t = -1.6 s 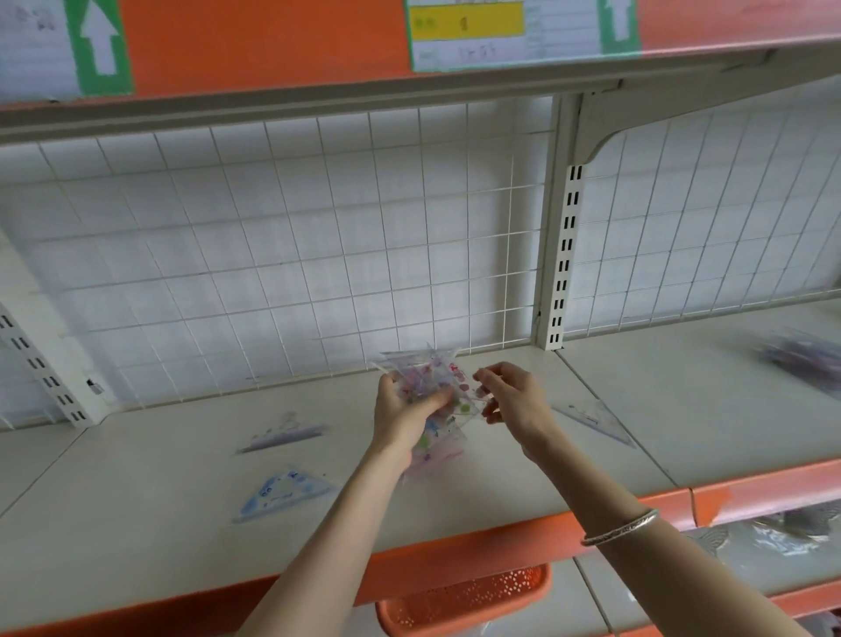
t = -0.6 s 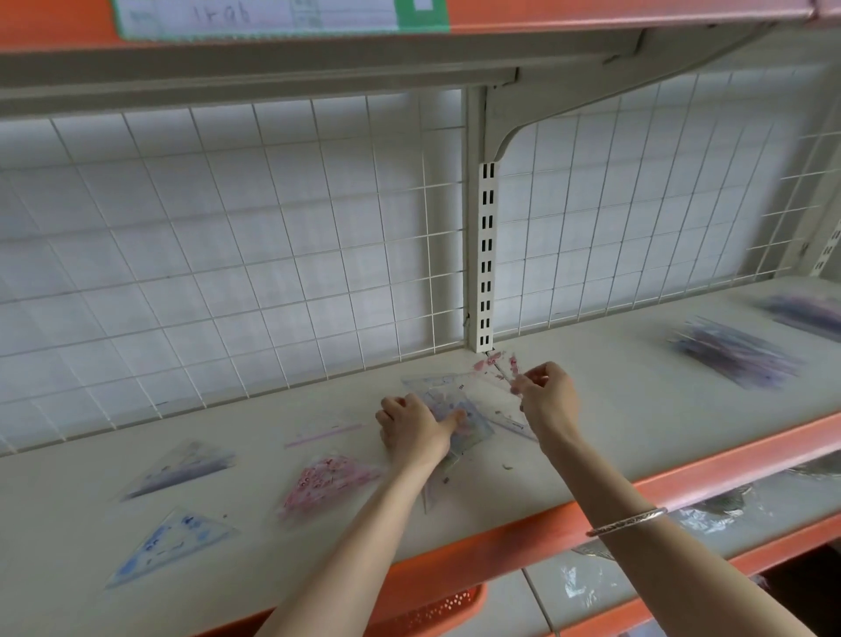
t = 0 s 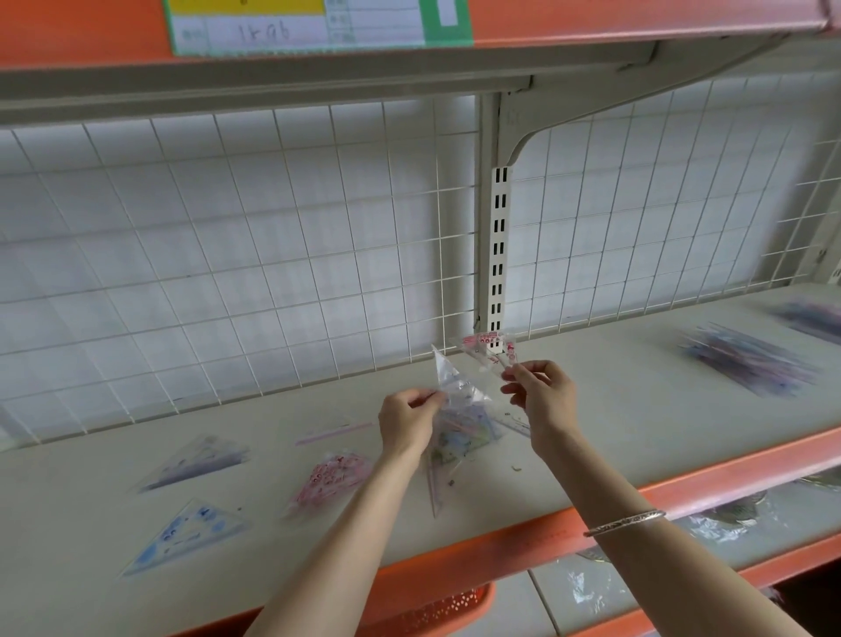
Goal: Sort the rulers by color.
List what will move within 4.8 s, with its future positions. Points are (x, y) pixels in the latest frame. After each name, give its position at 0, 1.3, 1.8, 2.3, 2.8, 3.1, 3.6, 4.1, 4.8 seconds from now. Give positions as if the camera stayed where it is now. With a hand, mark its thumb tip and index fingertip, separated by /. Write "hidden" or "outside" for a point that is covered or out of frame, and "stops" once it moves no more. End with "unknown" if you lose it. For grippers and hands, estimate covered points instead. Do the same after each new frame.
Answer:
pink patterned triangle ruler: (490, 349) (429, 375) (331, 377) (312, 428) (347, 464) (347, 473) stops
clear purple triangle ruler pair: (456, 381) (385, 416) (262, 429) (162, 457) (245, 434) (269, 434) (300, 408) (318, 397) (321, 421)
left hand: (444, 394)/(443, 396) (383, 387)/(395, 381) (290, 390)/(289, 389) (165, 424)/(180, 411) (241, 409)/(256, 393) (275, 409)/(276, 391) (286, 399)/(282, 386) (297, 411)/(302, 386) (305, 405)/(315, 391)
right hand: (514, 372)/(518, 371) (457, 382)/(461, 375) (352, 397)/(353, 376) (326, 441)/(329, 419) (360, 471)/(356, 452) (361, 458)/(361, 440) (364, 417)/(363, 417) (371, 408)/(370, 407) (376, 410)/(374, 392)

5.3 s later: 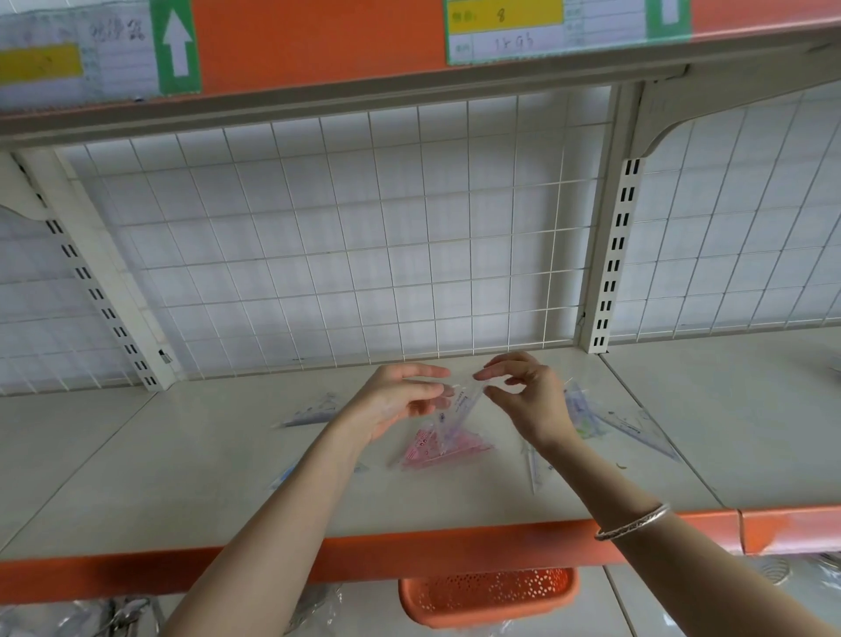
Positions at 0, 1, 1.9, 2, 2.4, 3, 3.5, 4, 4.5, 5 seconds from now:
clear purple triangle ruler pair: (452, 407) (412, 397) (303, 410) (303, 410) (333, 410) stops
clear purple triangle ruler: (640, 429) (640, 429) (640, 429) (640, 429) (640, 429) (632, 429) (626, 428) (623, 426) (615, 350) (565, 370)
left hand: (443, 393)/(450, 376) (403, 419)/(392, 399) (267, 394)/(262, 386) (271, 396)/(265, 387) (350, 382)/(345, 368) (550, 395)/(533, 373) (600, 420)/(553, 403) (600, 425)/(566, 382) (567, 367)/(569, 370) (531, 349)/(544, 358)
right hand: (486, 389)/(475, 377) (440, 407)/(435, 387) (338, 408)/(345, 390) (337, 411)/(345, 394) (392, 392)/(395, 381) (577, 387)/(573, 380) (631, 434)/(633, 408) (633, 434)/(626, 409) (650, 350)/(634, 337) (582, 363)/(587, 355)

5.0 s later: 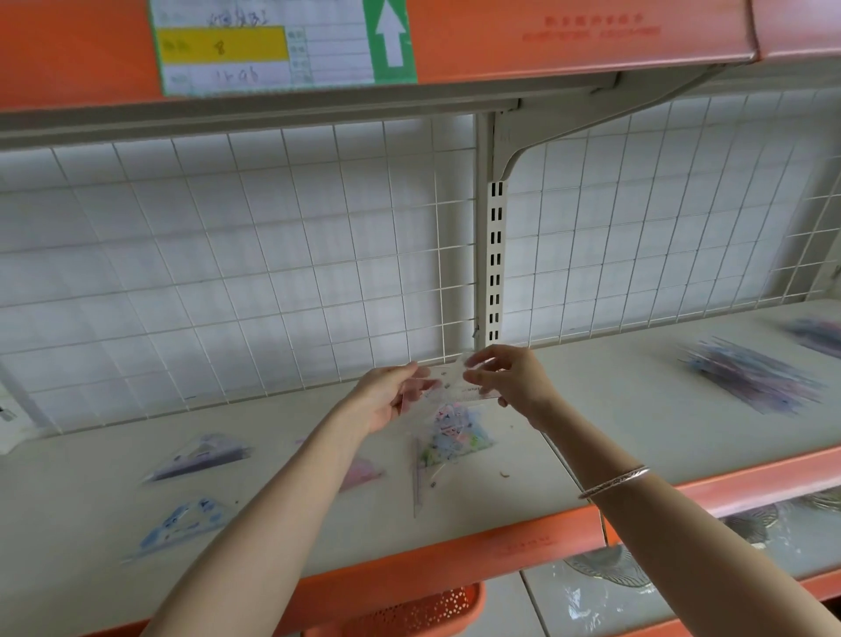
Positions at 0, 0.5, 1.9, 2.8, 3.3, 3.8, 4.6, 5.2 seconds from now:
clear purple triangle ruler: (455, 385) (433, 404) (486, 385) (462, 381) (468, 391) (472, 393) (425, 411) (419, 407)
clear purple triangle ruler: (426, 482) (426, 482) (426, 482) (426, 482) (426, 482) (413, 475) (398, 412) (412, 416)
left hand: (419, 367)/(430, 375) (433, 375)/(437, 386) (445, 416)/(439, 410) (453, 409)/(454, 392) (453, 473)/(437, 425) (433, 465)/(439, 425) (401, 400)/(407, 395) (434, 393)/(434, 405)
right hand: (464, 377)/(468, 369) (431, 390)/(429, 391) (501, 378)/(504, 372) (468, 392)/(476, 386) (479, 396)/(485, 389) (478, 393)/(486, 385) (430, 400)/(425, 389) (431, 393)/(422, 385)

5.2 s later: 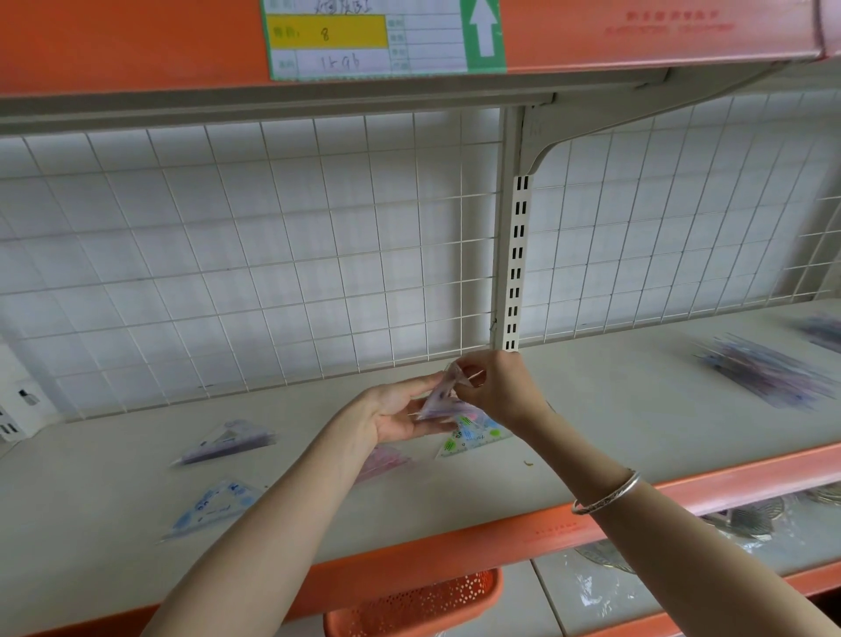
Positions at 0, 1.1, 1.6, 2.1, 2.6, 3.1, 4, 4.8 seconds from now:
clear purple triangle ruler: (444, 397) (472, 390) (524, 386) (525, 386) (475, 382) (331, 400) (224, 439) (223, 441)
clear purple triangle ruler: (442, 405) (470, 394) (526, 388) (528, 387) (477, 383) (328, 402) (216, 443) hidden
pink patterned triangle ruler: (475, 411) (475, 411) (475, 411) (474, 407) (418, 389) (252, 380) (107, 423) (173, 425)
left hand: (464, 382)/(459, 394) (467, 386)/(465, 385) (480, 392)/(459, 380) (485, 414)/(459, 386) (419, 373)/(410, 367) (251, 366)/(245, 356) (141, 401)/(138, 394) (203, 394)/(215, 384)
right hand: (457, 383)/(448, 375) (491, 383)/(475, 356) (546, 388)/(535, 375) (543, 382)/(531, 369) (493, 374)/(486, 350) (353, 387)/(339, 372) (236, 416)/(225, 414) (244, 389)/(237, 382)

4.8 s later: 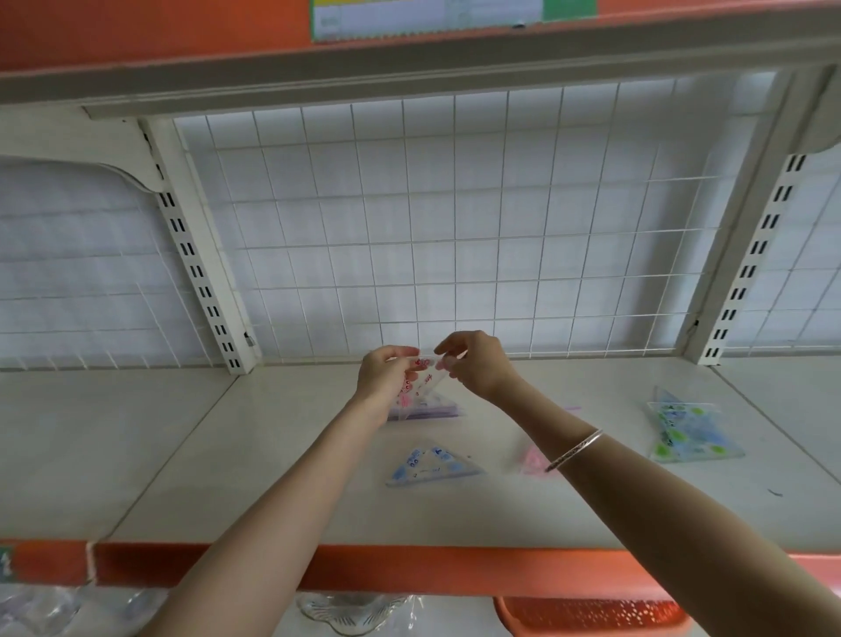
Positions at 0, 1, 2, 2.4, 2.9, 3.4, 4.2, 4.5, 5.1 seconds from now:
pink patterned triangle ruler: (419, 384) (571, 428) (580, 453) stops
green patterned triangle ruler: (690, 432) (690, 432) (690, 432) (690, 432) (698, 425) (692, 413) (718, 381) (732, 382) (742, 380)
left hand: (408, 358)/(415, 351) (549, 407)/(544, 402) (604, 412)/(599, 399) (710, 454)/(654, 400) (695, 444)/(668, 410) (691, 436)/(668, 399) (681, 394)/(679, 366) (670, 404)/(671, 379) (718, 442)/(664, 410)
right hand: (447, 359)/(437, 351) (572, 442)/(546, 389) (643, 411)/(626, 383) (712, 422)/(678, 388) (712, 433)/(691, 407) (713, 430)/(697, 402) (738, 398)/(741, 386) (750, 392)/(761, 386) (762, 389)/(775, 384)

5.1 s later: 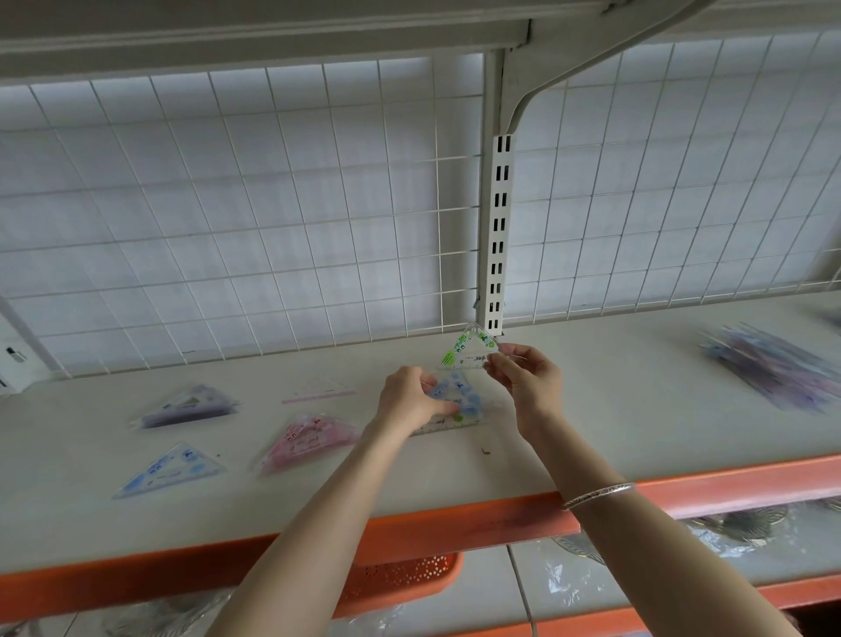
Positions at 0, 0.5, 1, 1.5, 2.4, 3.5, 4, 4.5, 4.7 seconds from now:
green patterned triangle ruler: (472, 351) (478, 342) (467, 359) (468, 361) (481, 362) (458, 386) (465, 379) stops
blue patterned triangle rulers: (452, 393) (437, 356) (428, 352) (437, 356) (448, 355) (435, 390) (443, 381) stops
left hand: (462, 410)/(432, 384) (442, 374)/(435, 370) (432, 363)/(432, 364) (444, 380)/(434, 376) (429, 364)/(425, 346) (425, 354)/(425, 372) (437, 366)/(447, 363) stops
right hand: (494, 357)/(499, 352) (498, 355)/(504, 350) (488, 358)/(492, 350) (486, 361)/(493, 353) (499, 359)/(511, 358) (481, 366)/(486, 364) (487, 364)/(494, 361) (482, 363)/(480, 353) (483, 365)/(484, 360)

